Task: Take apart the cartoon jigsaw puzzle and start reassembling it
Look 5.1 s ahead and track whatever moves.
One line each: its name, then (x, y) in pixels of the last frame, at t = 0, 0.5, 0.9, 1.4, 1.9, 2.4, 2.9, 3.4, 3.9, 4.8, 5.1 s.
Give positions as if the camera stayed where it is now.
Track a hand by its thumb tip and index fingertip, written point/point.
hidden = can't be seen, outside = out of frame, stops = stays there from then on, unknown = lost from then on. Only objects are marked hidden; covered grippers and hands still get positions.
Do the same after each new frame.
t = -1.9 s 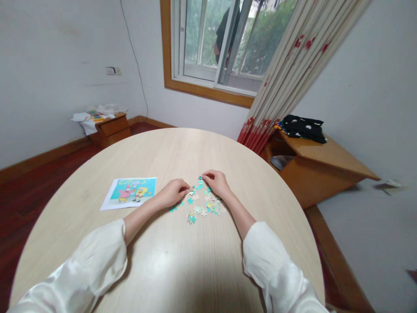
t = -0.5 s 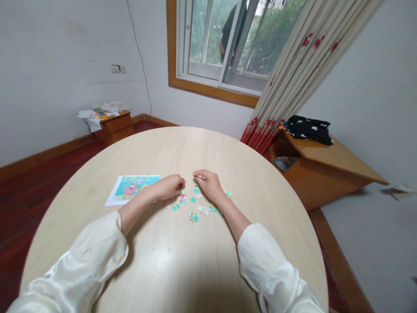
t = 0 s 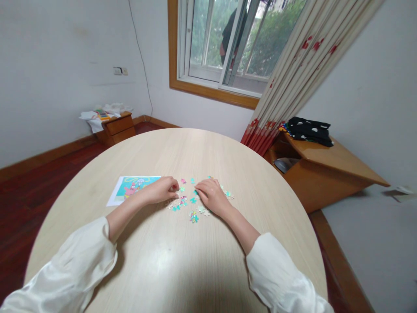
teal and yellow puzzle piece: (194, 218) (194, 218) (194, 218) hidden hidden hidden (194, 220) (202, 232) (201, 240) stops
left hand: (178, 195)/(178, 192) (178, 199)/(180, 199) (171, 190)/(172, 195) (168, 202)/(167, 202) (170, 199)/(168, 203) (168, 203)/(170, 203) (180, 216)/(182, 216) (188, 229)/(194, 225) (190, 220)/(192, 222) (190, 222)/(197, 221) (207, 232)/(208, 228)
right hand: (197, 190)/(193, 190) (198, 197)/(197, 198) (201, 195)/(201, 198) (182, 202)/(179, 201) (176, 198)/(175, 200) (187, 205)/(185, 207) (193, 220)/(192, 218) (200, 232)/(199, 228) (203, 213)/(201, 209) (212, 216)/(207, 210) (207, 223)/(206, 222)

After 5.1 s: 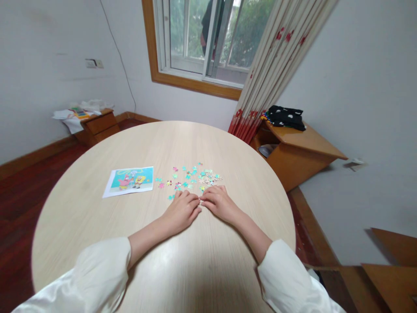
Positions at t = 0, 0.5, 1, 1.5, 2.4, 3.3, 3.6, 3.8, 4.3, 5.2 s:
left hand: (200, 208)/(201, 206) (201, 205)/(200, 201) (197, 195)/(196, 201) (194, 191)/(193, 197) (193, 219)/(197, 217) (202, 179)/(204, 182) (198, 175)/(201, 177) (192, 171)/(195, 171) (190, 161)/(191, 162) (202, 182)/(203, 179)
right hand: (200, 202)/(199, 202) (204, 196)/(201, 199) (211, 189)/(208, 191) (199, 197)/(198, 199) (228, 190)/(226, 192) (225, 170)/(222, 170) (225, 172)/(222, 172) (228, 168)/(226, 168) (225, 173)/(223, 172) (220, 179)/(219, 182)

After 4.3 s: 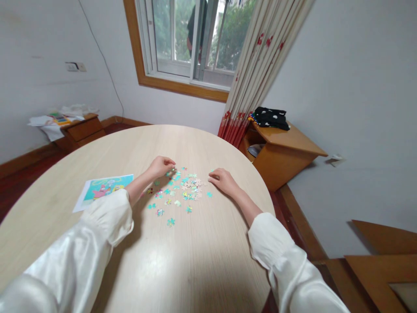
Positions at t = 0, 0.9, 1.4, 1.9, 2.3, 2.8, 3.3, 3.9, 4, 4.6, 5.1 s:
left hand: (173, 167)/(175, 168) (186, 188)/(187, 185) (185, 181)/(185, 186) (165, 164)/(165, 168) (169, 166)/(170, 167) (183, 188)/(183, 190) (181, 187)/(179, 192) (186, 180)/(185, 185) (185, 179)/(184, 183) (160, 163)/(157, 168) (179, 180)/(178, 181)
right hand: (210, 177)/(209, 176) (205, 184)/(204, 187) (201, 184)/(199, 182) (203, 172)/(203, 178) (201, 178)/(202, 179) (199, 184)/(198, 184) (192, 186)/(191, 186) (200, 176)/(198, 180) (202, 170)/(201, 175) (192, 174)/(190, 173) (190, 176)/(189, 178)

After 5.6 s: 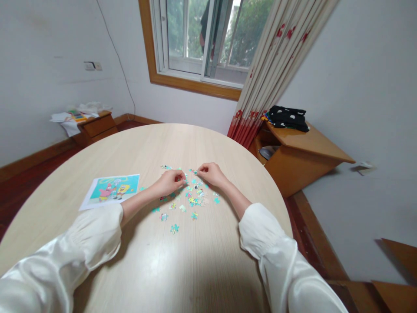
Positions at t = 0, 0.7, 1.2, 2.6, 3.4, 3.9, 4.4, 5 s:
left hand: (184, 181)/(184, 183) (156, 168)/(156, 170) (171, 196)/(173, 195) (197, 219)/(199, 206) (195, 219)/(196, 208) (196, 207)/(198, 198) (198, 209)/(203, 200) (188, 202)/(186, 186)
right hand: (198, 173)/(197, 174) (204, 168)/(200, 171) (208, 201)/(197, 196) (213, 201)/(212, 203) (208, 189)/(209, 191) (210, 208)/(209, 208) (210, 200)/(210, 203) (212, 194)/(214, 180)

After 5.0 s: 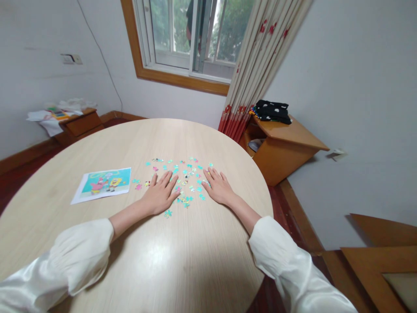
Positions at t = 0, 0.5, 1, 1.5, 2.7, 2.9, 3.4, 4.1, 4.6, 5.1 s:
yellow cartoon puzzle piece: (147, 183) (144, 184) (141, 185) stops
left hand: (180, 190)/(178, 176) (173, 196)/(172, 179) (145, 186)/(144, 172) (118, 186)/(117, 173) (159, 178)/(157, 166) (163, 172)/(160, 162) (168, 171)/(165, 162) (157, 165)/(160, 169) (168, 237)/(170, 214) (166, 237)/(170, 221)
right hand: (203, 182)/(205, 170) (198, 191)/(200, 174) (187, 200)/(190, 181) (178, 201)/(181, 183) (178, 175)/(186, 161) (181, 167)/(189, 157) (181, 168)/(189, 158) (197, 153)/(191, 149) (198, 214)/(188, 208) (199, 214)/(192, 214)

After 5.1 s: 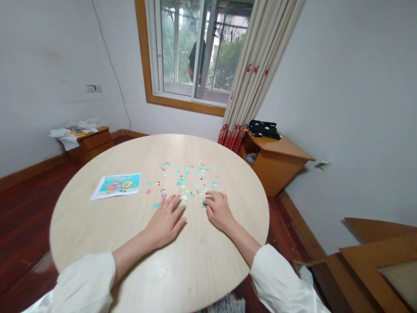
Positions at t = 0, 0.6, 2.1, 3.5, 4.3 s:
left hand: (184, 219)/(186, 209) (175, 230)/(189, 234) (151, 176)/(154, 179) (149, 175)/(155, 173) (154, 177)/(163, 172)
right hand: (209, 205)/(203, 205) (229, 187)/(222, 190) (224, 168)/(220, 168) (221, 166)/(216, 163) (211, 163)/(208, 166)

